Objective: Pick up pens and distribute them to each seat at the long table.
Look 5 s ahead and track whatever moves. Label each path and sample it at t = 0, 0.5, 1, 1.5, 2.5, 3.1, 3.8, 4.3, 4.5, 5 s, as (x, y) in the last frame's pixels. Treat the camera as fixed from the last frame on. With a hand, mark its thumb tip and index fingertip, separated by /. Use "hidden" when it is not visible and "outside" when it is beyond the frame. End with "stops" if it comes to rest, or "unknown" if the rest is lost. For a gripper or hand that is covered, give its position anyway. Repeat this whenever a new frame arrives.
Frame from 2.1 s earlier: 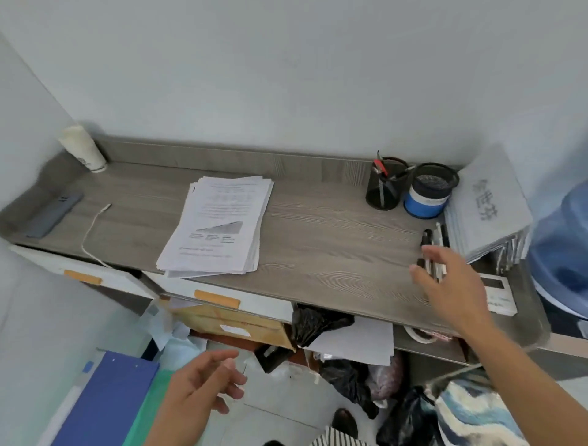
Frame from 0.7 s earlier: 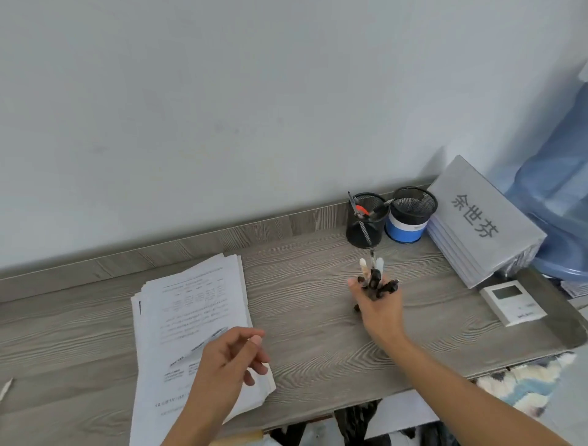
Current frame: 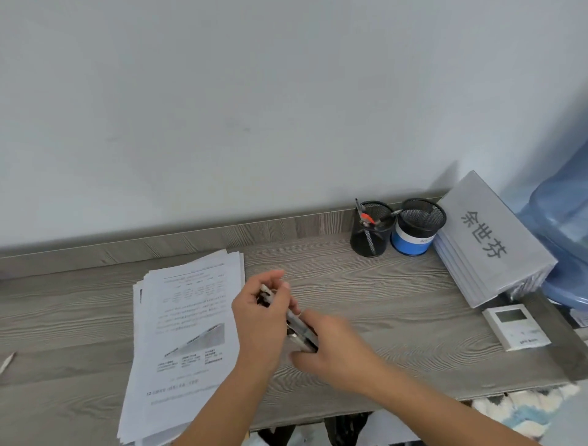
bunch of pens: (289, 320) (231, 371) outside hidden hidden hidden hidden hidden hidden hidden
left hand: (286, 286)/(287, 274) (226, 321)/(221, 306) outside unknown
right hand: (290, 354)/(299, 339) (236, 420)/(245, 412) outside unknown

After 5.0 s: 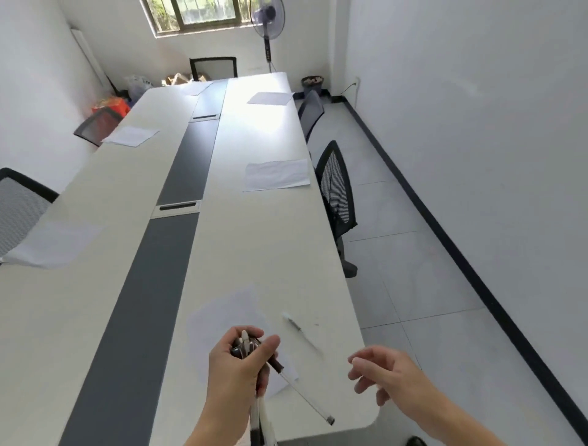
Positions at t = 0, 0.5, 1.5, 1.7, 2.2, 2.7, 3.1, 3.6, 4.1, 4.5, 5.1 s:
bunch of pens: (255, 397) (446, 311) (401, 160) (399, 141) (363, 133) (321, 124) (319, 127) (314, 126) (321, 109) (348, 88) (340, 78)
white pen with black grip: (303, 394) (467, 336) (435, 161) (424, 149) (356, 132) (302, 130) (278, 158) (280, 152) stops
black and silver click pen: hidden hidden hidden hidden hidden hidden hidden hidden (312, 98) (350, 79) (354, 67)
left hand: (276, 339)/(264, 337) (460, 287)/(446, 288) (394, 139)/(395, 148) (387, 125)/(389, 132) (345, 126)/(348, 125) (297, 116)/(306, 120) (292, 126)/(302, 128) (289, 122)/(296, 126) (301, 99)/(304, 104) (340, 79)/(341, 82) (328, 70)/(332, 73)
right hand: (351, 362)/(349, 367) (511, 319)/(491, 322) (457, 156)/(454, 161) (442, 142)/(445, 143) (375, 120)/(373, 125) (314, 119)/(316, 122) (290, 146)/(290, 147) (293, 139)/(290, 141) (325, 103)/(325, 107) (356, 85)/(354, 85) (362, 75)/(362, 78)

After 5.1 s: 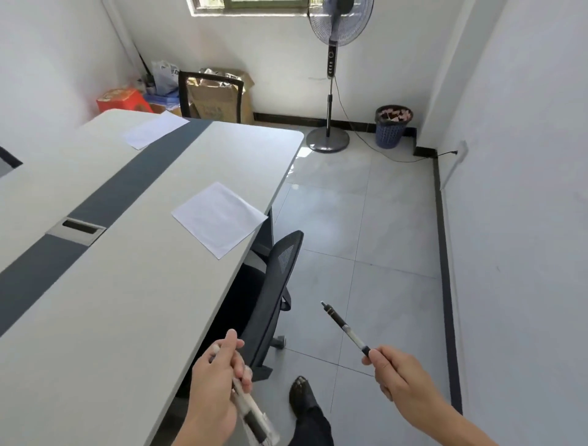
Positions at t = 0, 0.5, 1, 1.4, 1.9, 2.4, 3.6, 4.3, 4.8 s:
bunch of pens: (246, 405) (261, 245) (267, 211) (227, 244) (216, 218) (274, 153) (301, 81) (268, 55) (229, 61)
black and silver click pen: (347, 329) (338, 217) (278, 182) (246, 189) stops
slim all-white pen: hidden hidden hidden hidden hidden (272, 158) (329, 71) (276, 51) (217, 52)
left hand: (234, 331)/(243, 347) (248, 212)/(249, 207) (240, 196)/(244, 193) (185, 232)/(205, 232) (169, 202)/(195, 206) (240, 132)/(252, 138) (288, 68)/(294, 71) (252, 49)/(257, 51) (211, 57)/(214, 59)
right hand: (371, 352)/(364, 371) (352, 217)/(349, 228) (290, 172)/(295, 174) (256, 182)/(257, 183) (252, 182)/(254, 183) (288, 145)/(288, 154) (335, 70)/(340, 73) (283, 48)/(286, 50) (226, 46)/(229, 48)

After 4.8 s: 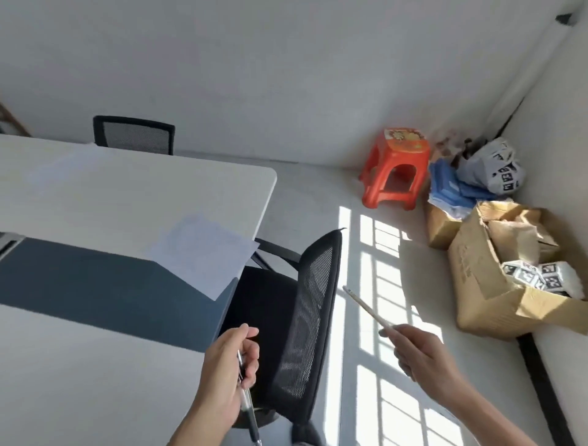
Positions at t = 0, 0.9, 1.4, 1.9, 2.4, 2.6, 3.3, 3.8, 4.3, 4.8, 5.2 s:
bunch of pens: (246, 397) (235, 309) (253, 322) (259, 254) (318, 187) hidden hidden hidden hidden hidden hidden
slim all-white pen: (367, 308) (240, 205) (224, 216) stops
clear pen with black cap and grip: hidden hidden hidden hidden (320, 211) (334, 172) (306, 107) (253, 94) (191, 90) (119, 97) (72, 125)
thin pen with black grip: hidden hidden hidden hidden hidden (344, 161) (288, 124) (238, 103) (205, 90) (147, 96) (126, 108)
left hand: (248, 330)/(260, 336) (201, 285)/(207, 278) (218, 318)/(219, 305) (216, 245)/(223, 233) (289, 177)/(297, 172) (315, 141)/(326, 144) (273, 115)/(273, 110) (224, 96)/(225, 94) (187, 89)/(187, 87) (121, 94)/(120, 92) (99, 113)/(97, 113)
right hand: (391, 334)/(383, 347) (251, 202)/(250, 205) (237, 217)/(238, 212) (282, 223)/(281, 226) (344, 176)/(335, 183) (360, 144)/(356, 152) (318, 94)/(315, 99) (263, 82)/(262, 86) (200, 72)/(200, 74) (127, 76)/(128, 78) (78, 102)/(76, 106)

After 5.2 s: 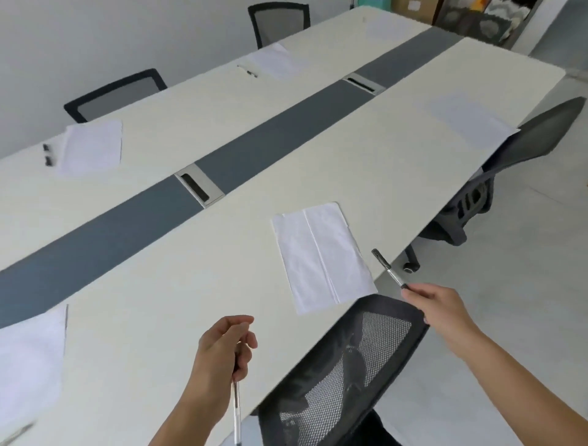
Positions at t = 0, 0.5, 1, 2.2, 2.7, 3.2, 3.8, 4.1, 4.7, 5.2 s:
clear pen with black cap and grip: (390, 270) (360, 227) (362, 227) (362, 229) (362, 229) (362, 229) (362, 229) (362, 229) hidden hidden
thin pen with black grip: (236, 400) (305, 371) (345, 346) outside outside outside (519, 80) (488, 95) (485, 105) (485, 105)
left hand: (244, 329)/(255, 324) (282, 320)/(289, 308) (300, 301)/(312, 293) outside outside (583, 95)/(585, 96) (552, 88)/(550, 88) (526, 91)/(526, 90) (516, 82)/(517, 82) outside
right hand: (402, 292)/(398, 287) (373, 234)/(373, 233) (387, 239)/(385, 236) outside outside outside (533, 81)/(528, 85) (500, 98)/(495, 102) (511, 98)/(507, 102) outside

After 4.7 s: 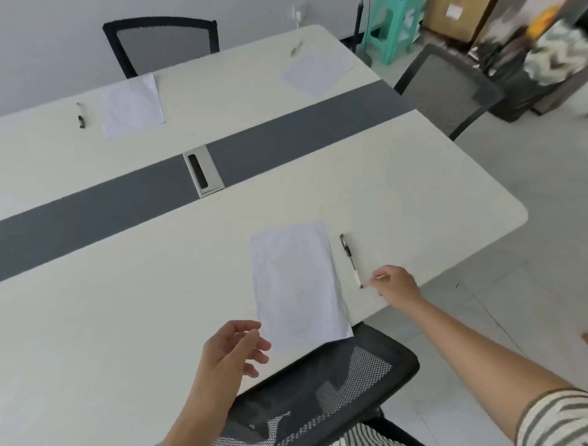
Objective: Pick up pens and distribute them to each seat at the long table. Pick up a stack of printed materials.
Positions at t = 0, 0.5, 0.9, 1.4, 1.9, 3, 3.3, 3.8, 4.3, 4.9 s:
left hand: (254, 334)/(262, 331) (470, 339)/(480, 341) outside outside outside outside outside outside outside outside
right hand: (371, 281)/(372, 279) outside outside outside outside outside outside outside outside outside

